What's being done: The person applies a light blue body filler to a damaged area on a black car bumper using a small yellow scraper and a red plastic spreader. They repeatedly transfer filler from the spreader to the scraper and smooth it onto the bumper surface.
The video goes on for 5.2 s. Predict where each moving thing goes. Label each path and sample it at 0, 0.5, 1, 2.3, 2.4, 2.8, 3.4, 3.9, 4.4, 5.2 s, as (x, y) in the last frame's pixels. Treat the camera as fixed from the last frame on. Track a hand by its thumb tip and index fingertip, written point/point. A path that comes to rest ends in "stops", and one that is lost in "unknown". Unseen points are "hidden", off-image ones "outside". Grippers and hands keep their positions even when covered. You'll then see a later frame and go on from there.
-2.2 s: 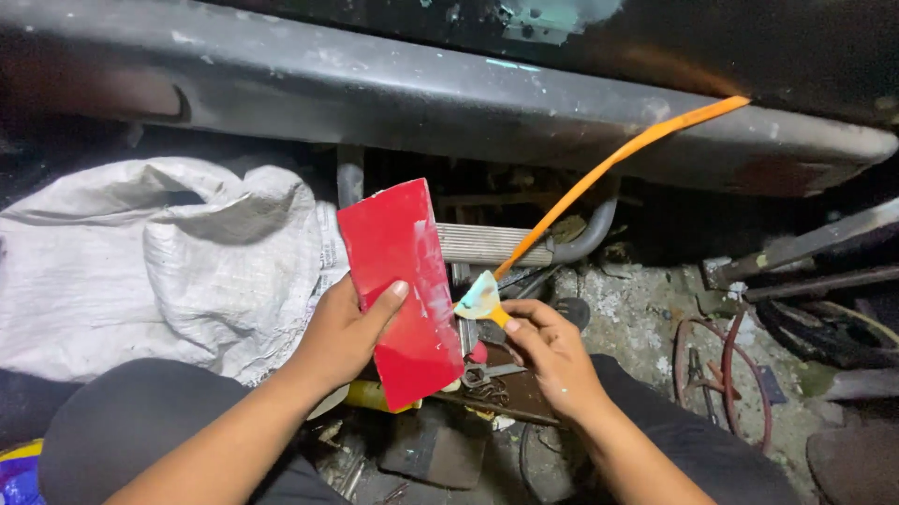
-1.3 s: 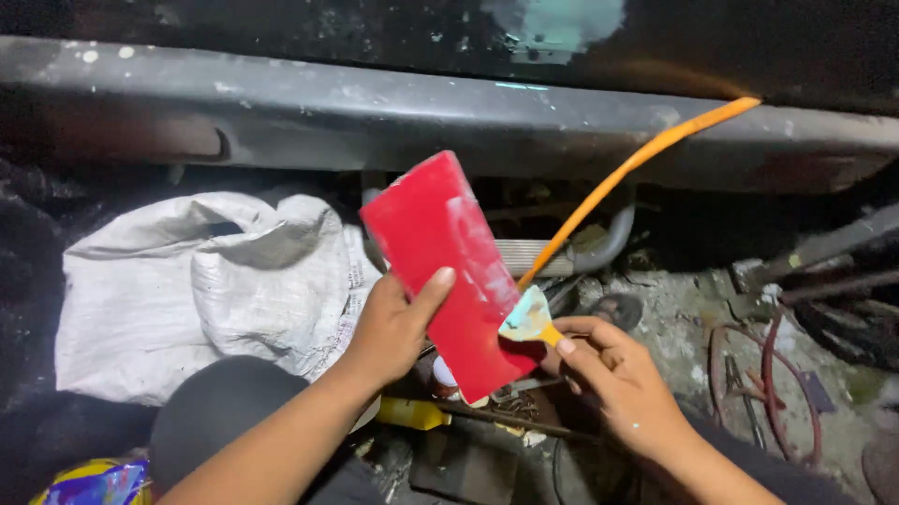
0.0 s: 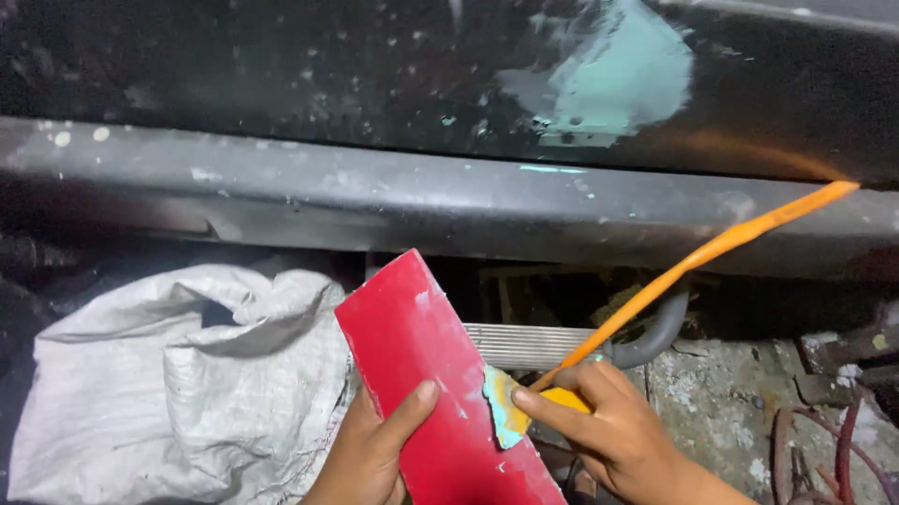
red plastic spreader: (442, 393) (377, 366) (413, 367) (440, 393) (421, 372) (441, 397) (457, 416) (426, 360) (462, 410) (426, 375)
small yellow scraper: (517, 407) (508, 338) (518, 387) (562, 388) (578, 378) (534, 414) (517, 412) (526, 396) (547, 372) (527, 406)
left hand: (434, 385)/(434, 348) (381, 377)/(377, 340) (427, 390)/(433, 377) (442, 426)/(445, 416) (435, 414)/(438, 403) (460, 447)/(455, 441) (445, 407)/(452, 388) (441, 393)/(439, 409) (465, 422)/(468, 424) (446, 416)/(452, 413)
right hand: (569, 445)/(523, 401) (555, 354)/(517, 322) (539, 401)/(521, 396) (602, 409)/(575, 382) (604, 407)/(590, 396) (560, 429)/(544, 435) (561, 432)/(537, 399) (556, 409)/(537, 415) (573, 401)/(556, 380) (554, 418)/(540, 423)

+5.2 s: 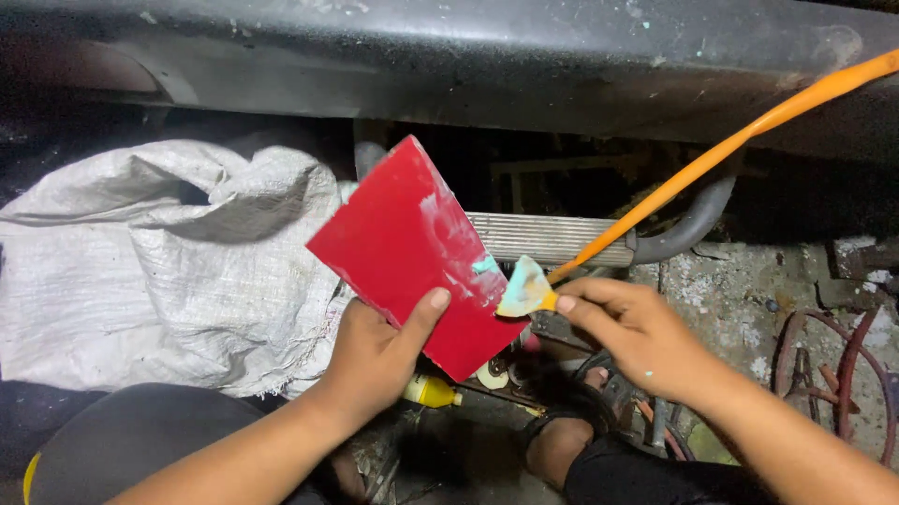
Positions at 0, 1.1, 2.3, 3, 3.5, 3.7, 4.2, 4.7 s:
red plastic spreader: (419, 257) (454, 308) (450, 304) (444, 302) (419, 291) (447, 319) (457, 315) (411, 274)
small yellow scraper: (531, 292) (519, 293) (528, 281) (524, 281) (523, 295) (518, 295) (521, 307) (554, 278)
left hand: (440, 298)/(448, 297) (442, 301)/(457, 283) (468, 333)/(472, 307) (434, 300)/(452, 285) (455, 331)/(458, 315) (469, 366)/(469, 320) (446, 306)/(459, 291) (442, 315)/(449, 298)
right hand: (560, 303)/(544, 309) (566, 306)/(539, 273) (559, 304)/(543, 312) (565, 304)/(545, 271) (556, 308)/(550, 331) (549, 304)/(544, 333) (566, 319)/(541, 286) (587, 295)/(569, 296)

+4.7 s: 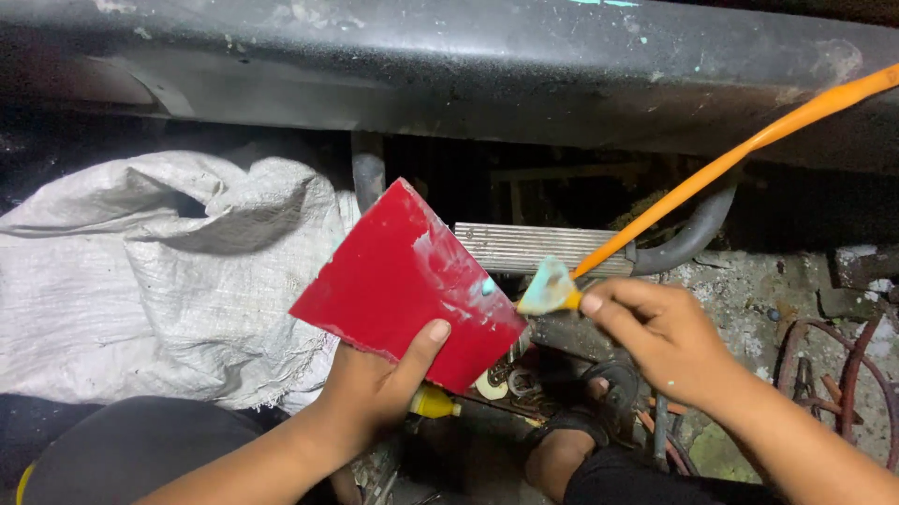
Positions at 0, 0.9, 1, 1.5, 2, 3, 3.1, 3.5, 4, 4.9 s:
red plastic spreader: (409, 288) (448, 328) (452, 329) (456, 324) (409, 282) (419, 344) (421, 352) (431, 363) (441, 368) (504, 418)
small yellow scraper: (553, 290) (531, 326) (519, 328) (520, 320) (564, 285) (506, 315) (506, 315) (508, 318) (509, 320) (526, 288)
left hand: (440, 330)/(447, 311) (442, 323)/(454, 314) (441, 320)/(457, 305) (440, 312)/(454, 280) (433, 315)/(441, 297) (454, 385)/(461, 350) (453, 381)/(460, 355) (466, 364)/(476, 333) (467, 362)/(490, 319) (495, 411)/(518, 361)
right hand: (586, 308)/(569, 308) (572, 338)/(549, 310) (560, 346)/(533, 311) (568, 331)/(532, 298) (594, 305)/(578, 302) (531, 327)/(512, 342) (532, 326)/(515, 346) (534, 329)/(513, 341) (534, 328)/(510, 335) (558, 303)/(537, 327)

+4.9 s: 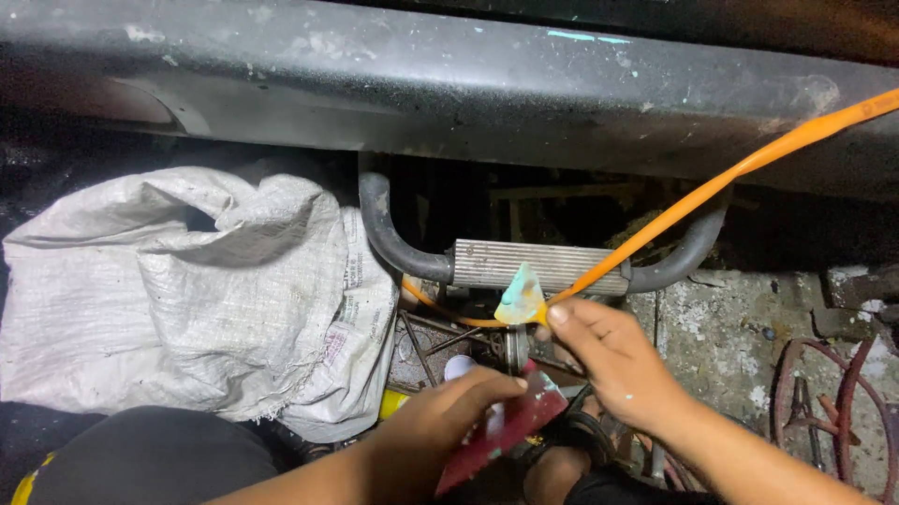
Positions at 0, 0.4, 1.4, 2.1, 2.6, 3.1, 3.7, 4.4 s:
red plastic spreader: (503, 428) (459, 338) (442, 329) (426, 312) (441, 359) (450, 338) (430, 339) (430, 346)
small yellow scraper: (525, 302) (535, 323) (511, 316) (584, 254) (524, 321) (527, 334) (545, 295) (517, 326)
left hand: (495, 421)/(517, 372) (455, 338)/(458, 318) (447, 329)/(452, 304) (451, 341)/(451, 316) (471, 386)/(474, 334) (441, 328)/(449, 304) (452, 372)/(452, 346) (451, 396)/(460, 361)
right hand: (556, 316)/(536, 339) (580, 338)/(552, 304) (562, 342)/(530, 307) (615, 295)/(597, 283) (553, 332)/(552, 362) (570, 346)/(548, 311) (584, 317)/(565, 282) (547, 336)/(531, 363)

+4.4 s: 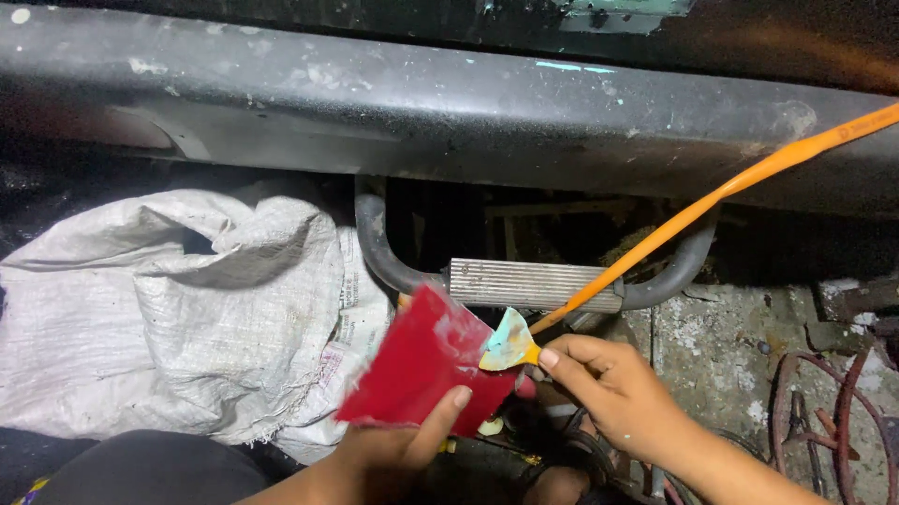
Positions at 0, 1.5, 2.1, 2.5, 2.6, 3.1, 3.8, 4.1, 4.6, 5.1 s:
red plastic spreader: (427, 365) (417, 369) (447, 357) (435, 356) (416, 336) (449, 388) (450, 362) (396, 340) (438, 392) (448, 367)
small yellow scraper: (514, 345) (514, 337) (520, 353) (549, 311) (571, 294) (525, 341) (537, 330) (559, 318) (524, 339) (523, 344)
left hand: (448, 416)/(457, 380) (444, 417)/(432, 372) (438, 344)/(444, 315) (447, 382)/(455, 347) (441, 373)/(446, 349) (462, 420)/(454, 383) (441, 362)/(452, 330) (440, 375)/(441, 351) (467, 395)/(478, 353) (449, 371)/(454, 347)
right hand: (544, 355)/(528, 382) (548, 345)/(525, 357) (564, 365)/(543, 331) (589, 334)/(570, 306) (603, 323)/(587, 309) (561, 347)/(546, 371) (578, 351)/(558, 318) (595, 335)/(575, 341) (562, 346)/(541, 366) (563, 362)/(544, 329)

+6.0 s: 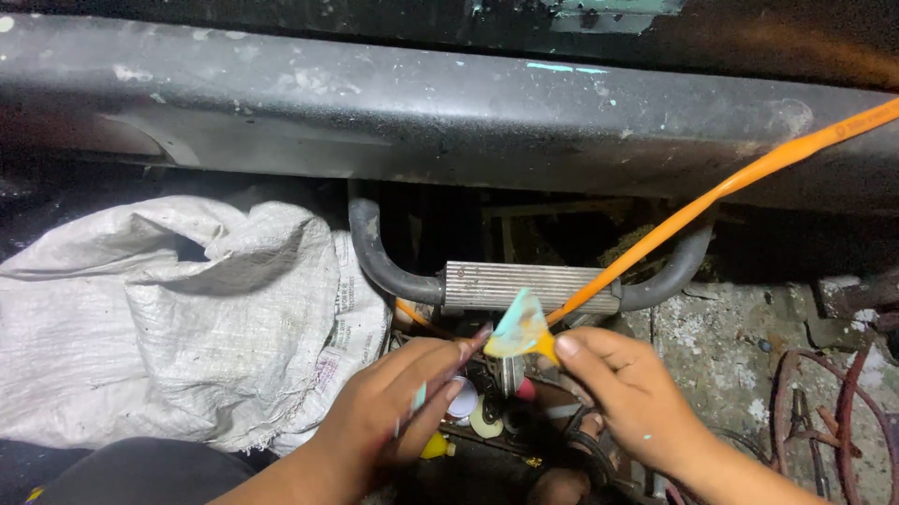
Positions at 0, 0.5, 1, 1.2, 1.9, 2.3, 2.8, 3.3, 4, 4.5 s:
red plastic spreader: (441, 379) (442, 361) (402, 345) (428, 392) (450, 377) (395, 338) (435, 422) (443, 370) (399, 366) (448, 399)
small yellow scraper: (525, 331) (510, 357) (530, 341) (517, 348) (514, 363) (556, 326) (514, 346) (520, 370) (544, 341) (524, 349)
left hand: (451, 397)/(460, 362) (434, 354)/(442, 326) (444, 387)/(442, 365) (459, 410)/(444, 358) (438, 367)/(451, 338) (436, 376)/(443, 351) (458, 408)/(467, 364) (442, 364)/(451, 347) (440, 390)/(423, 353) (460, 408)/(466, 372)
right hand: (564, 343)/(543, 369) (550, 370)/(531, 333) (565, 348)/(551, 376) (549, 349)/(543, 390) (561, 366)/(538, 335) (590, 342)/(572, 350) (546, 353)/(532, 380) (562, 374)/(545, 351) (581, 349)/(567, 375) (565, 358)/(553, 387)

